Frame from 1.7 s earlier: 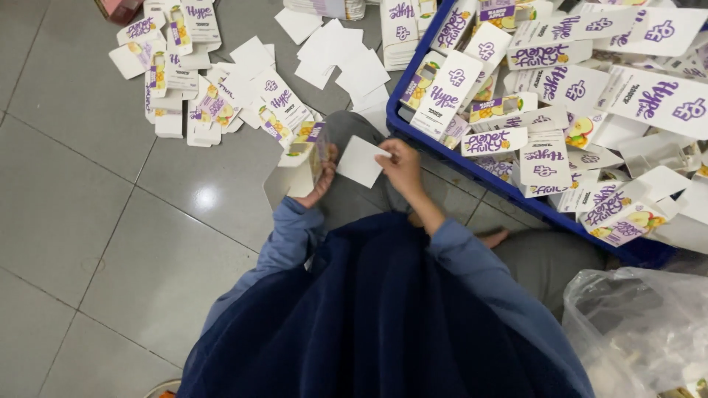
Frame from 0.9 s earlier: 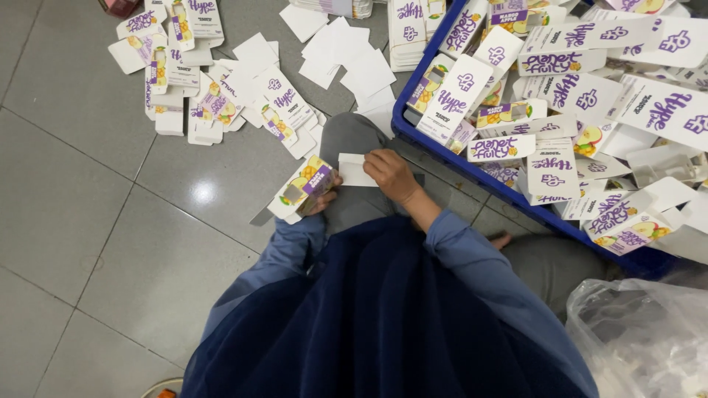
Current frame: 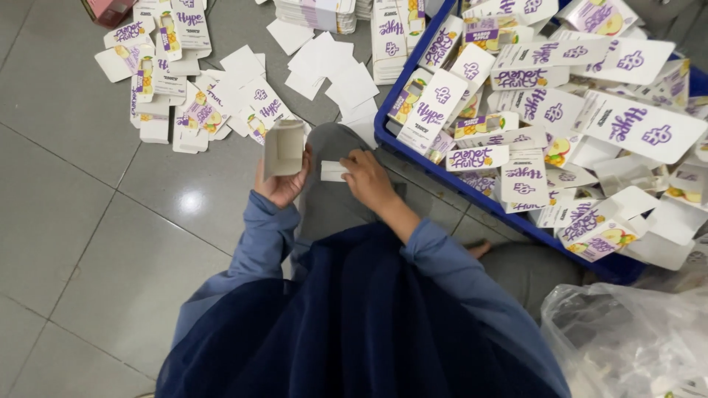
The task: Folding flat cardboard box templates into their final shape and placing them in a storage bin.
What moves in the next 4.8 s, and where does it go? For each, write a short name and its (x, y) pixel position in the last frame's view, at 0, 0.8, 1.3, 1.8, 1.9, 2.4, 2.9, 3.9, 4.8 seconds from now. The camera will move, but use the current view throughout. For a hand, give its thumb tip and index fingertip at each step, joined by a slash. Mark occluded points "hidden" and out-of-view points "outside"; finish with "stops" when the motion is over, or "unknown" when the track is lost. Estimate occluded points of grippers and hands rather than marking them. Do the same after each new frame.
white and purple juice carton: (285, 149) (444, 136) (444, 169) (444, 177) (443, 177) (433, 149) outside (693, 182) (693, 182)
white cardboard insert: (334, 171) (504, 160) hidden hidden hidden (429, 157) hidden hidden hidden
left hand: (269, 139)/(297, 137) (424, 112)/(443, 131) (426, 146)/(433, 159) (427, 149)/(430, 159) (424, 150)/(428, 159) (421, 127)/(440, 144) (408, 139)/(447, 154) (303, 164)/(276, 146) (311, 183)/(282, 161)
right hand: (343, 175)/(340, 162) (490, 162)/(485, 149) (466, 196)/(462, 204) (454, 179)/(457, 198) (449, 178)/(451, 197) (420, 183)/(484, 136) (659, 148)/outside (599, 35)/outside outside

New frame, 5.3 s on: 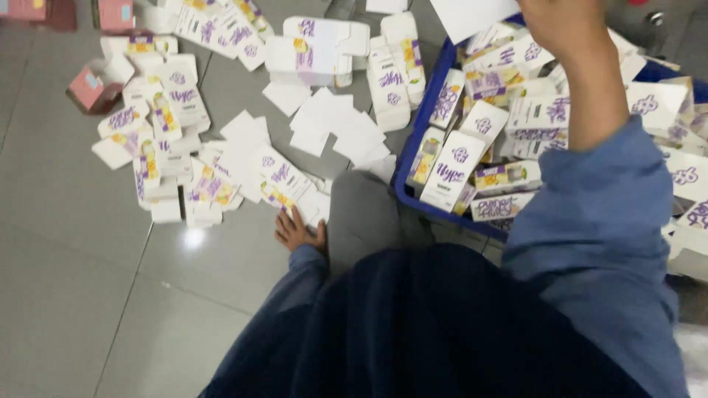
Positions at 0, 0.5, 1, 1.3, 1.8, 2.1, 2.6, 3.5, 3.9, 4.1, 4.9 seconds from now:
white and purple juice carton: (283, 185) (283, 185) (273, 173) (322, 204) (572, 270) (632, 298) (558, 266) (610, 326) (633, 337) (636, 339) (649, 352)
white cardboard insert: (389, 108) (378, 240) (384, 243) (405, 272) stops
left hand: (325, 221)/(292, 206) (297, 184)/(251, 187) (279, 178)/(252, 178) (300, 197)/(280, 195) (529, 268)/(506, 191) (548, 267)/(533, 230) (533, 213)/(502, 184) (558, 280)/(559, 244) (572, 308)/(553, 222) (545, 297)/(558, 228) (535, 296)/(560, 233)

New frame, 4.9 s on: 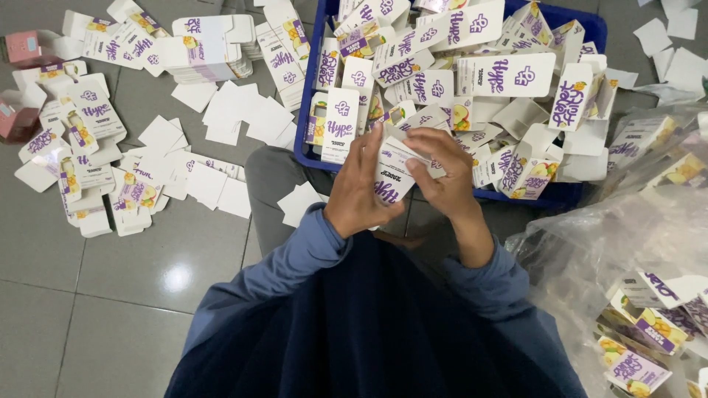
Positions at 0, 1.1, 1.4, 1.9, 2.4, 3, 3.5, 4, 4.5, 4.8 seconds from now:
white and purple juice carton: (398, 168) (256, 142) (324, 145) (337, 125) (344, 159) (361, 158) (350, 147) (358, 143) (362, 151) (363, 152)
white cardboard insert: (300, 203) (326, 218) (386, 215) (400, 204) (425, 162) (409, 155) (418, 154) (372, 147) hidden hidden
white cardboard insert: hidden (323, 227) (372, 215) (377, 215) (383, 216) stops
left hand: (398, 196)/(375, 120) (235, 140)/(255, 136) (307, 133)/(329, 137) (326, 121)/(347, 128) (337, 148)/(355, 156) (345, 138)/(373, 155) (335, 128)/(365, 139) (341, 129)/(366, 142) (342, 135)/(365, 150) (347, 137)/(370, 151)
right hand: (408, 156)/(404, 137) (325, 217)/(327, 197) (394, 211)/(397, 206) (407, 206)/(413, 170) (436, 160)/(444, 140) (399, 183)/(404, 170) (408, 170)/(436, 141) (369, 151)/(364, 146) (364, 159)/(355, 145) (371, 151)/(366, 154)

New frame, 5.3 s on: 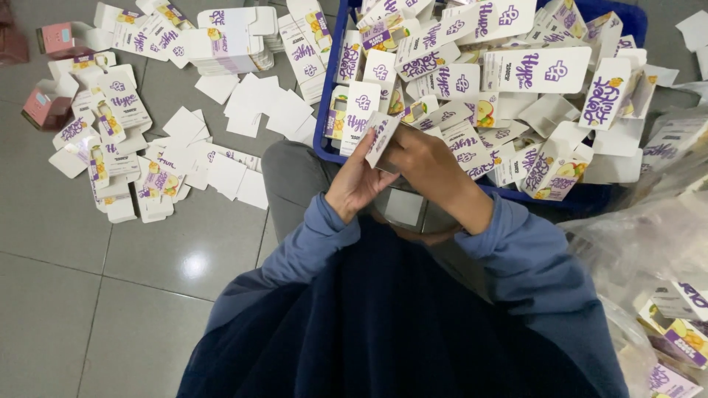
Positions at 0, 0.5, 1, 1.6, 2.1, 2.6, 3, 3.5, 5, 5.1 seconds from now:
white and purple juice carton: (383, 142) (366, 138) (398, 99) (406, 97) stops
white and purple juice carton: (234, 161) (234, 161) (234, 161) (234, 161) (234, 154) (241, 142) (308, 121) (335, 144) (421, 145) (401, 157)
bunch of white cards: (226, 176) (226, 176) (226, 176) (223, 174) (215, 167) (211, 155) (219, 170) (187, 147) stops
left hand: (367, 128)/(391, 142) (351, 130)/(374, 140) (256, 161)/(249, 154) (246, 163)/(212, 186) (229, 166)/(204, 171) (239, 150)/(219, 149) (208, 166)/(216, 171) (322, 177)/(345, 146) (368, 154)/(368, 141) (395, 175)/(372, 124)
right hand: (384, 145)/(386, 153) (362, 170)/(365, 151) (417, 92)/(425, 69) (353, 177)/(356, 161) (348, 204)/(346, 190) (309, 163)/(314, 130) (347, 136)/(343, 132) (384, 139)/(371, 140) (417, 171)/(448, 120) (414, 170)/(450, 111)

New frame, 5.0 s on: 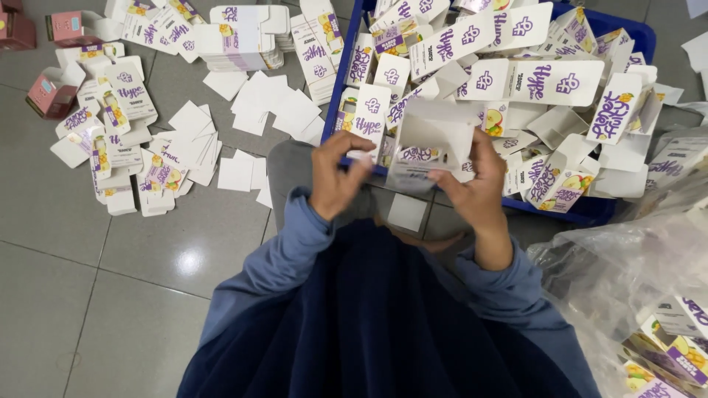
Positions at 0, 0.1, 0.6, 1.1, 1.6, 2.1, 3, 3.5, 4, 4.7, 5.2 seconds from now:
white and purple juice carton: (431, 149) (412, 160) (403, 191) (399, 174) (403, 174) (398, 172) (385, 179) (371, 156) (361, 25) (362, 34) (362, 34)
left hand: (375, 156)/(375, 143) (401, 179)/(381, 126) (409, 179)/(401, 156) (417, 195)/(379, 115) (409, 198)/(389, 125) (407, 196)/(386, 127) (394, 207)/(377, 136) (394, 174)/(355, 106) (371, 34)/(347, 33) (268, 137)/(247, 127) (333, 75)/(332, 74)
right hand: (424, 176)/(457, 126) (420, 175)/(458, 118) (421, 162)/(424, 167) (410, 152)/(422, 136) (420, 147)/(417, 137) (415, 149)/(410, 136) (389, 179)/(382, 157) (398, 179)/(420, 126) (403, 215)/(403, 192) (410, 219)/(423, 188) (417, 209)/(422, 202)

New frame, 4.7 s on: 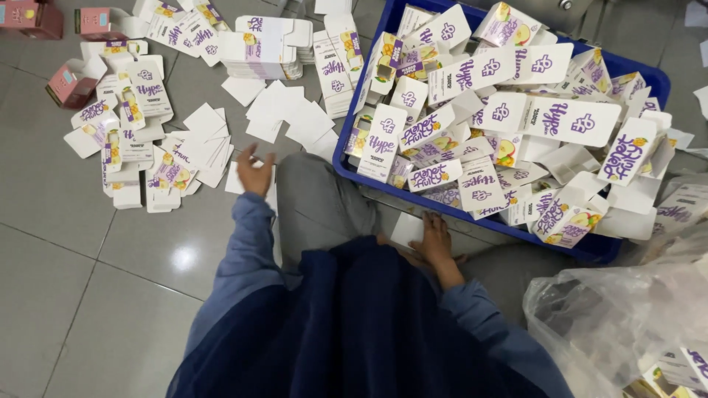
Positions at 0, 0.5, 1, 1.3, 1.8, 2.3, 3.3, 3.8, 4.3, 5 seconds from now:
white cardboard insert: (407, 231) (406, 232) (418, 218) (428, 222) (435, 267) (460, 242) (457, 298) hidden hidden hidden
white and purple juice carton: (384, 63) (384, 63) (313, 213) (385, 254) (392, 259) (376, 260) (403, 200) (405, 198) (400, 197) (376, 150)
left hand: (276, 153)/(256, 141) (345, 101)/(345, 100) (314, 188)/(316, 175) (394, 233)/(381, 178) (407, 243)/(412, 192) (397, 238)/(407, 210) (411, 216)/(392, 179) (405, 202)/(390, 183) (401, 194)/(388, 182) (384, 177)/(357, 146)
right hand: (410, 244)/(425, 213) (417, 234)/(423, 226) (427, 211)/(426, 205) (437, 201)/(437, 195) (426, 226)/(433, 221) (475, 206)/(458, 180) (468, 223)/(469, 209) (402, 237)/(415, 207) (403, 197)/(391, 198) (386, 216)/(392, 183)

